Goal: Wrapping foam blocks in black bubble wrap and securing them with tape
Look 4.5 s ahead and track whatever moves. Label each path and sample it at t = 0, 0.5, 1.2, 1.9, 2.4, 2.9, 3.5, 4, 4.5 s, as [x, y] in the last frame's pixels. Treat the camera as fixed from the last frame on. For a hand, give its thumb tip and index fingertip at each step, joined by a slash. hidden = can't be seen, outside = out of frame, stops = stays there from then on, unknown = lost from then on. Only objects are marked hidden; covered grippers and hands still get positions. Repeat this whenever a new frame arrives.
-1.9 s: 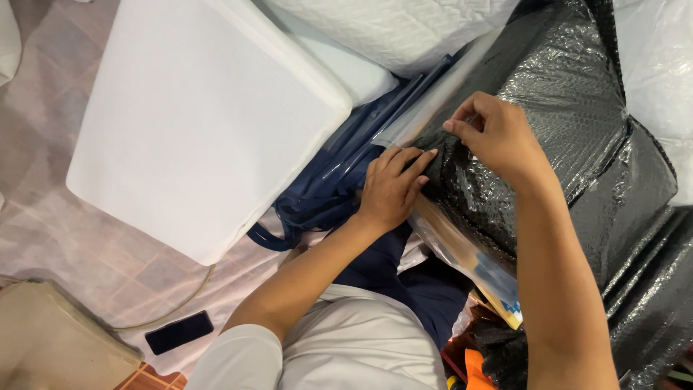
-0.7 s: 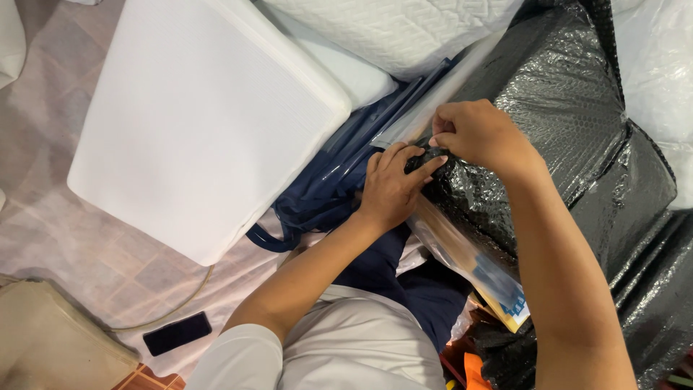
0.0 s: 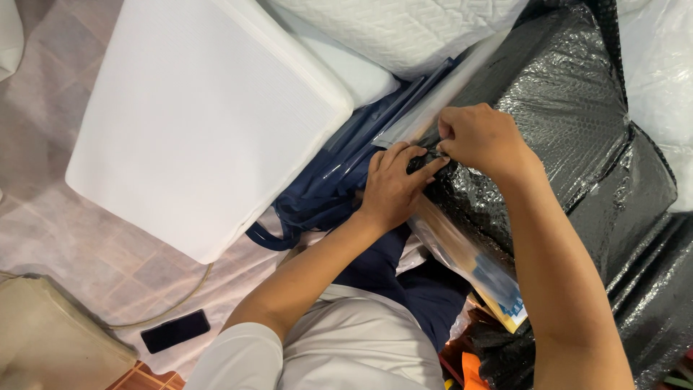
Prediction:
foam block wrapped in black bubble wrap: [565, 152] [568, 153] [577, 166] [599, 201] [601, 223] [587, 224] [576, 225] [568, 233] [573, 228]
left hand: [432, 175]/[446, 157] [434, 176]/[447, 160] [435, 176]/[448, 161] [441, 173]/[456, 164] [470, 180]/[474, 148] [497, 178]/[516, 143] [492, 169]/[512, 135] [479, 153]/[494, 113] [491, 83]/[493, 55]
right hand: [447, 142]/[449, 141] [450, 140]/[454, 139] [454, 138]/[461, 130] [456, 126]/[464, 111] [626, 257]/[661, 257] [555, 277]/[580, 276] [557, 302]/[581, 309] [558, 319]/[577, 319] [596, 321]/[621, 324]

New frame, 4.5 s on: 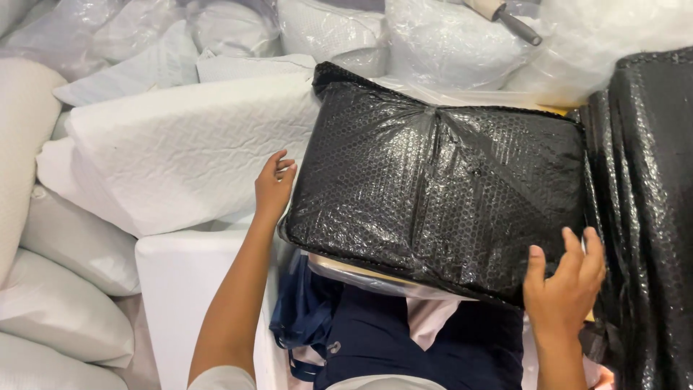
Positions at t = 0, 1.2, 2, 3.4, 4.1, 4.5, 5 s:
foam block wrapped in black bubble wrap: [435, 193] [396, 177] [385, 180] [410, 187] [424, 199] [434, 200] [443, 198]
left hand: [293, 167]/[286, 153] [299, 117]/[301, 112] [304, 134]/[290, 108] [319, 138]/[314, 119] [305, 115]/[299, 99] [346, 133]/[330, 110] [316, 194]/[298, 172]
right hand: [537, 248]/[568, 231] [321, 112]/[305, 107] [320, 121]/[306, 117] [318, 135]/[312, 133] [449, 119]/[463, 91] [506, 163]/[534, 143] [579, 166]/[615, 153]

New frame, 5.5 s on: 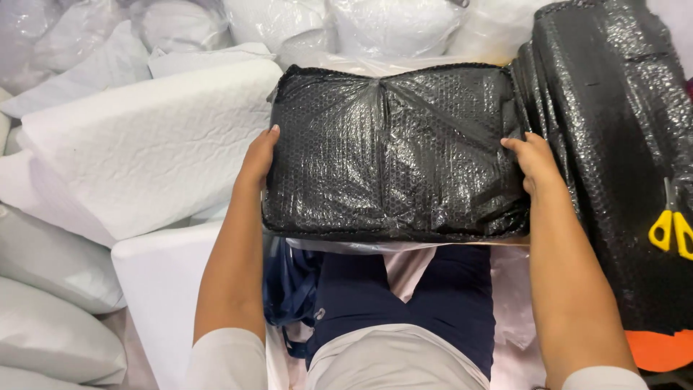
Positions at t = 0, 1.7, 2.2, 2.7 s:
foam block wrapped in black bubble wrap: [392, 155] [384, 191] [383, 197] [233, 243]
left hand: [276, 126]/[284, 134] [257, 261]/[254, 269] [298, 249]/[273, 257] [71, 326]/[28, 340]
right hand: [503, 141]/[526, 134] [464, 133]/[468, 119] [434, 113]/[442, 119] [308, 152]/[310, 155]

